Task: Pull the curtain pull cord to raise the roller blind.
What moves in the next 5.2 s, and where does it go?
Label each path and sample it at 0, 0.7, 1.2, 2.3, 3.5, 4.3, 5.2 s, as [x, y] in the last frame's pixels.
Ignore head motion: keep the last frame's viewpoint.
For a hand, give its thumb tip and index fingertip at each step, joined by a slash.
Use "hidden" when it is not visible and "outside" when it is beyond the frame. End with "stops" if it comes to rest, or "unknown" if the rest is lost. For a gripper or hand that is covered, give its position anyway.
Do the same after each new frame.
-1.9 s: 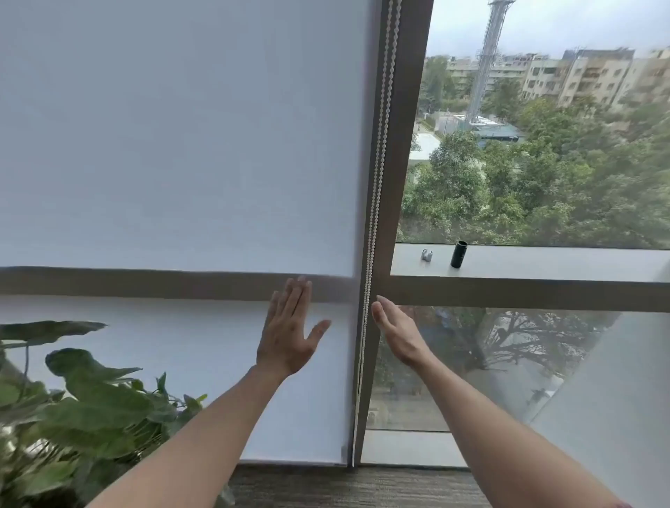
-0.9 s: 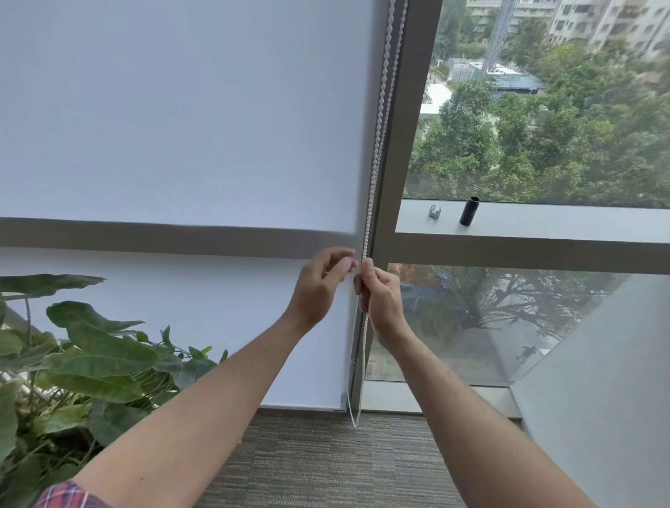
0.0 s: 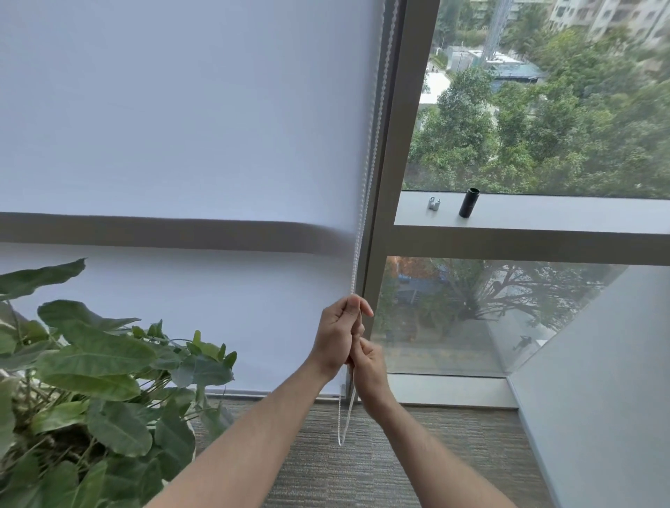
white beaded pull cord: [357, 251] [378, 225] [385, 219] [381, 238] [387, 244] [379, 241] [390, 235]
white roller blind: [180, 194] [179, 195] [195, 192] [216, 189] [208, 183] [189, 189] [180, 184]
left hand: [354, 297]/[371, 317] [364, 329]/[384, 341] [375, 330]/[392, 349] [378, 254]/[396, 276] [358, 336]/[377, 319] [375, 268]/[396, 288] [368, 333]/[386, 349]
right hand: [350, 329]/[345, 362] [369, 236]/[349, 232] [383, 206]/[373, 247] [389, 293]/[353, 306] [386, 270]/[368, 293] [384, 307]/[378, 296] [397, 255]/[381, 298]

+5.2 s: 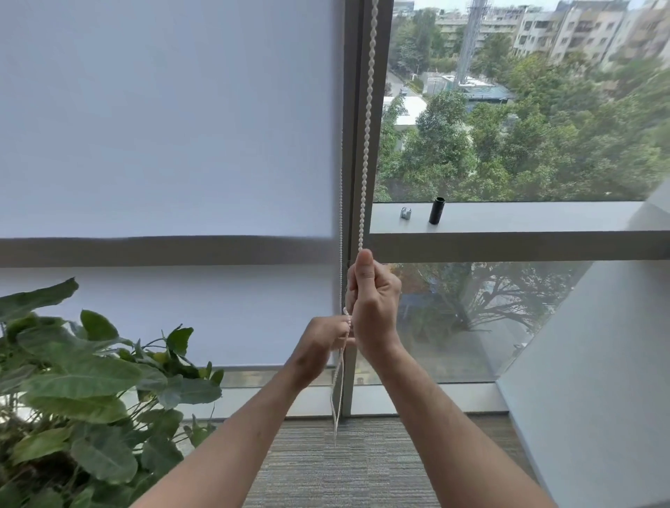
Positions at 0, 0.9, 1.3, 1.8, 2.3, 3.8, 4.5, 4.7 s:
white beaded pull cord: [361, 236] [345, 242] [345, 235] [368, 236] [356, 239] [360, 231] [348, 228] [347, 225]
white roller blind: [170, 182] [170, 179] [171, 178] [181, 175] [181, 171] [173, 161] [169, 139] [176, 138]
left hand: [346, 327]/[363, 341] [343, 264]/[353, 289] [340, 306]/[349, 323] [353, 331]/[365, 347] [340, 256]/[360, 254] [357, 318]/[354, 340] [342, 257]/[360, 268] [341, 261]/[350, 282]
right hand: [364, 249]/[352, 288] [358, 296]/[333, 300] [355, 197]/[321, 200] [366, 250]/[348, 270] [351, 295]/[340, 315] [355, 243]/[347, 272] [342, 309]/[337, 333] [330, 316]/[323, 335]

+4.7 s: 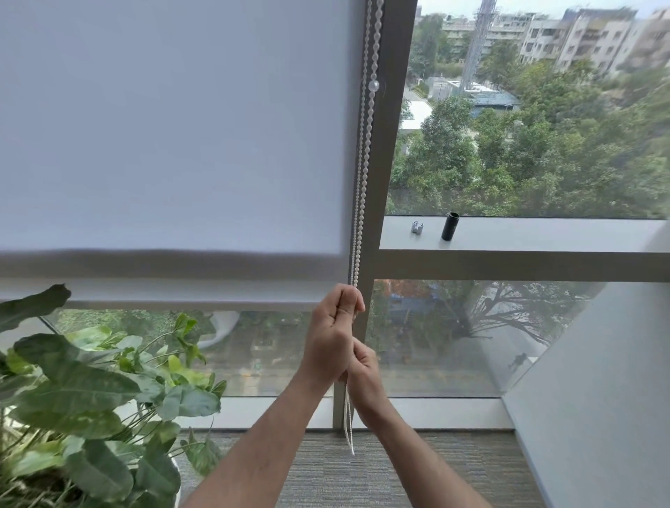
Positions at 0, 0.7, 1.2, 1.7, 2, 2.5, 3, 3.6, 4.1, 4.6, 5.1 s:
white beaded pull cord: [358, 246] [370, 237] [364, 241] [356, 225] [358, 226] [368, 209] [370, 205] [356, 174] [381, 145] [385, 194] [381, 100]
white roller blind: [178, 152] [177, 147] [181, 136] [167, 99] [170, 100] [178, 99] [171, 66] [140, 7] outside outside outside
left hand: [352, 288]/[362, 312] [350, 328]/[359, 344] [319, 309]/[330, 296] [354, 249]/[373, 271] [357, 269]/[365, 292] [355, 301]/[364, 318] [362, 209]/[388, 224] [356, 212]/[364, 241] [358, 270]/[377, 282] [338, 251]/[374, 254] [377, 112]/[397, 153]
right hand: [337, 341]/[330, 362] [375, 199]/[355, 238] [357, 280]/[346, 306] [346, 319]/[339, 343] [372, 267]/[348, 267] [368, 212]/[351, 237] [353, 293]/[344, 318] [407, 131]/[360, 141] [385, 145]/[356, 188] [380, 232]/[361, 262] [372, 229]/[355, 267]

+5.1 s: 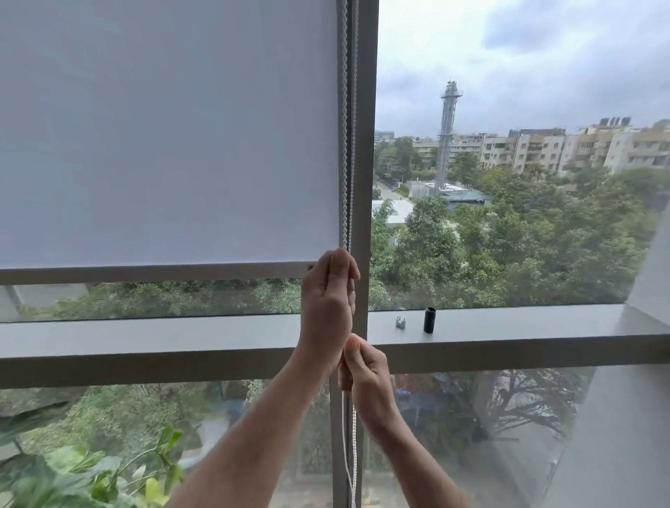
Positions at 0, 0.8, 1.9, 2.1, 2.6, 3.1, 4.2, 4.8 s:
white beaded pull cord: [348, 241] [351, 210] [333, 179] [334, 185] [358, 105] [340, 99] [360, 31] outside
white roller blind: [170, 139] [115, 72] outside outside outside outside outside outside
left hand: [344, 252]/[359, 279] [335, 304]/[348, 331] [335, 229]/[357, 253] [333, 237]/[353, 262] [314, 241]/[340, 246] [342, 67]/[372, 98] [359, 197]/[374, 207] outside
right hand: [351, 332]/[338, 367] [360, 158]/[340, 200] [365, 200]/[327, 205] [333, 102]/[294, 119] [360, 137]/[330, 177] [347, 223]/[326, 263] [358, 44]/[329, 89] [341, 110]/[329, 149]

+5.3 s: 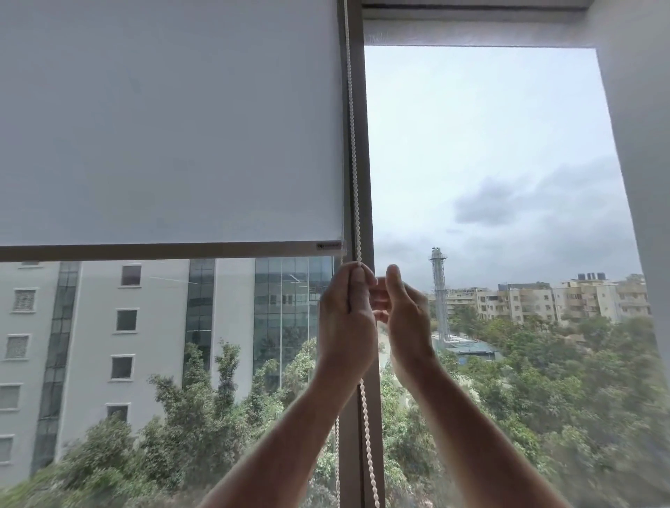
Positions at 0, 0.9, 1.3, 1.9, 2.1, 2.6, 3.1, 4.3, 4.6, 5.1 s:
white beaded pull cord: [359, 253] [368, 234] [357, 223] [351, 225] [356, 236] [354, 185] [347, 195] [356, 106] [359, 142] [363, 130]
white roller blind: [171, 129] [182, 78] [181, 79] [169, 46] [159, 37] outside outside outside outside outside
left hand: [355, 274]/[378, 288] [338, 270]/[363, 273] [354, 188]/[372, 208] [350, 262]/[371, 288] [356, 278]/[376, 305] [307, 243]/[348, 279] [346, 111]/[368, 137] [355, 232]/[366, 266] [299, 166]/[340, 204] [360, 78]/[390, 100]
right hand: [390, 269]/[359, 292] [363, 274]/[347, 293] [355, 281]/[351, 303] [353, 158]/[332, 179] [348, 140]/[327, 148] [348, 175]/[330, 186] [345, 210]/[330, 237] [351, 129]/[342, 157] [358, 116]/[348, 152] [357, 173]/[350, 211]

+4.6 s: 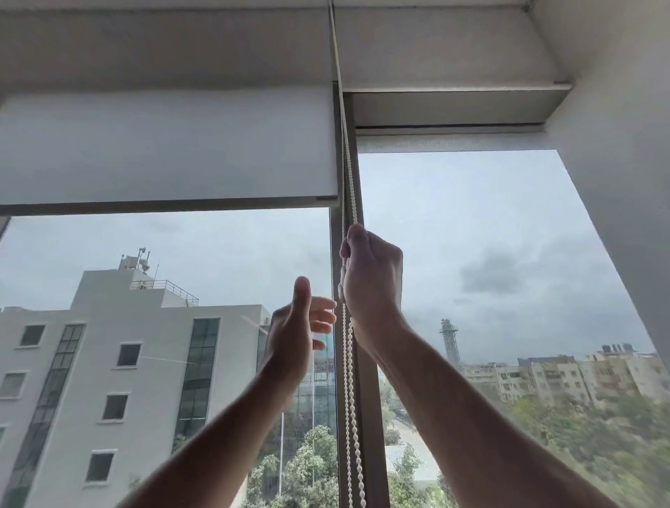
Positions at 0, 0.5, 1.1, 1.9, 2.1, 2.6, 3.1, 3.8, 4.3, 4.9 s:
white beaded pull cord: [351, 262] [354, 250] [338, 226] [347, 229] [355, 240] [353, 218] [352, 232] [358, 237] [369, 227] [351, 252]
white roller blind: [167, 109] [172, 101] [144, 92] [163, 76] [172, 75] [148, 61] [135, 52] [145, 39] [135, 35] [135, 34]
left hand: [298, 280]/[337, 310] [350, 207]/[376, 225] [332, 234]/[361, 255] [310, 277]/[332, 268] [344, 194]/[366, 220] [350, 224]/[379, 244] [357, 253]/[367, 292] [350, 187]/[371, 214] [362, 241]/[384, 262] [344, 284]/[365, 310]
right hand: [349, 240]/[341, 271] [350, 287]/[344, 326] [363, 184]/[337, 231] [350, 241]/[325, 258] [355, 273]/[339, 295] [419, 226]/[389, 211] [356, 222]/[352, 211] [366, 276]/[350, 296] [390, 259]/[365, 272] [342, 219]/[332, 215]

